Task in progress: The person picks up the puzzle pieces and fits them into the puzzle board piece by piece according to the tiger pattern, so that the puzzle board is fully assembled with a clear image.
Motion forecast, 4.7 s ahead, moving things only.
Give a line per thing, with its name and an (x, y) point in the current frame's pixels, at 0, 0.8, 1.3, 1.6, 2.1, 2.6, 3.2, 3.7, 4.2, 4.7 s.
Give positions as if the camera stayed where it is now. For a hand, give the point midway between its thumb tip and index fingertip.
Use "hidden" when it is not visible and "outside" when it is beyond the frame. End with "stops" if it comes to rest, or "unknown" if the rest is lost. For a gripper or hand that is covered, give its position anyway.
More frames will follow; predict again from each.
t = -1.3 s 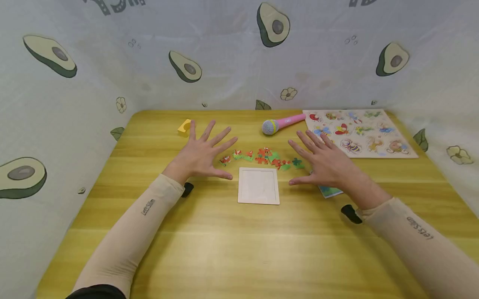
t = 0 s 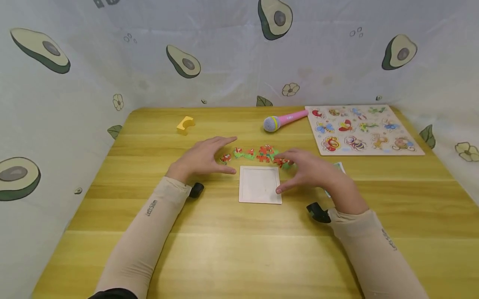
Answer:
green and orange corner puzzle piece: (250, 154) (250, 154) (251, 153) (252, 153) (249, 154) (246, 155) (240, 156) (245, 170) (248, 176) (249, 176)
left hand: (245, 154) (255, 153) (262, 152) (264, 153) (263, 153) (260, 160) (255, 153) (255, 167) (258, 175) (260, 175)
right hand: (285, 175) (279, 187) stops

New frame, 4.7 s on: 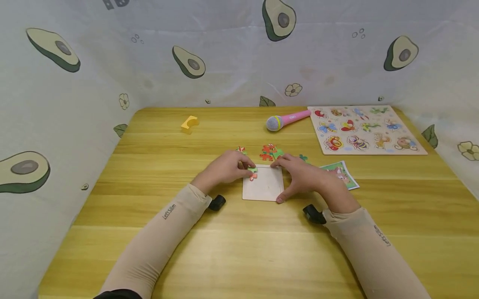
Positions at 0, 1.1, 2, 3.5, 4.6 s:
green and orange edge puzzle piece: (278, 154) (278, 154) (278, 154) (278, 154) (287, 157)
left hand: (264, 173) (265, 177) (264, 176) (257, 182) (258, 182)
right hand: (282, 184) (283, 185) (284, 187) (299, 167) (300, 162)

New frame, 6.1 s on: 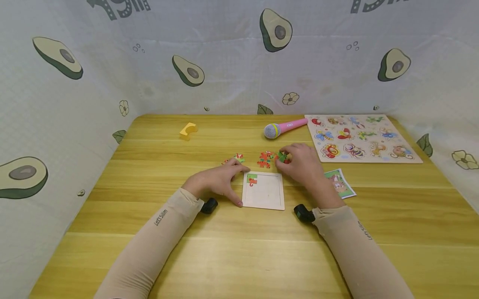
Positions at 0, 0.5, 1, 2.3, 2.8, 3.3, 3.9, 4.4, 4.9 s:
green and orange edge puzzle piece: (282, 156) (280, 152) (275, 158) (265, 179) stops
right hand: (288, 157) (287, 152) (280, 159) (270, 182) stops

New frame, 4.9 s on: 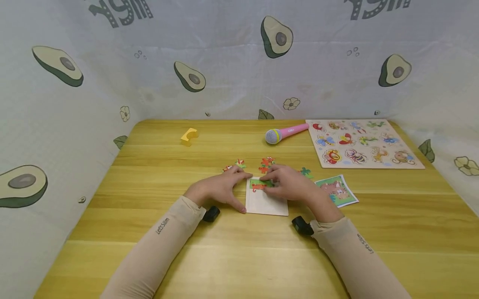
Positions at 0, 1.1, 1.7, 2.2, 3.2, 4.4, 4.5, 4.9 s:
orange and white tiger puzzle piece: (228, 168) (228, 168) (228, 168) (228, 168) (229, 170) (242, 180) (246, 183) (255, 193)
left hand: (259, 193) (259, 193) (259, 193) (246, 171) (239, 174) (251, 183) (255, 187) (263, 196)
right hand: (271, 187) (270, 187) (270, 187) (270, 188) (275, 197) stops

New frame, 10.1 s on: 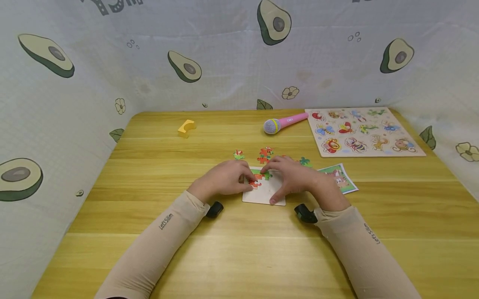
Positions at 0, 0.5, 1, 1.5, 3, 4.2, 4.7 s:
light green puzzle piece with orange patch: (239, 154) (239, 154) (239, 154) (239, 155) (251, 190) stops
left hand: (262, 186) (261, 180) (247, 157) (248, 155) (260, 192) stops

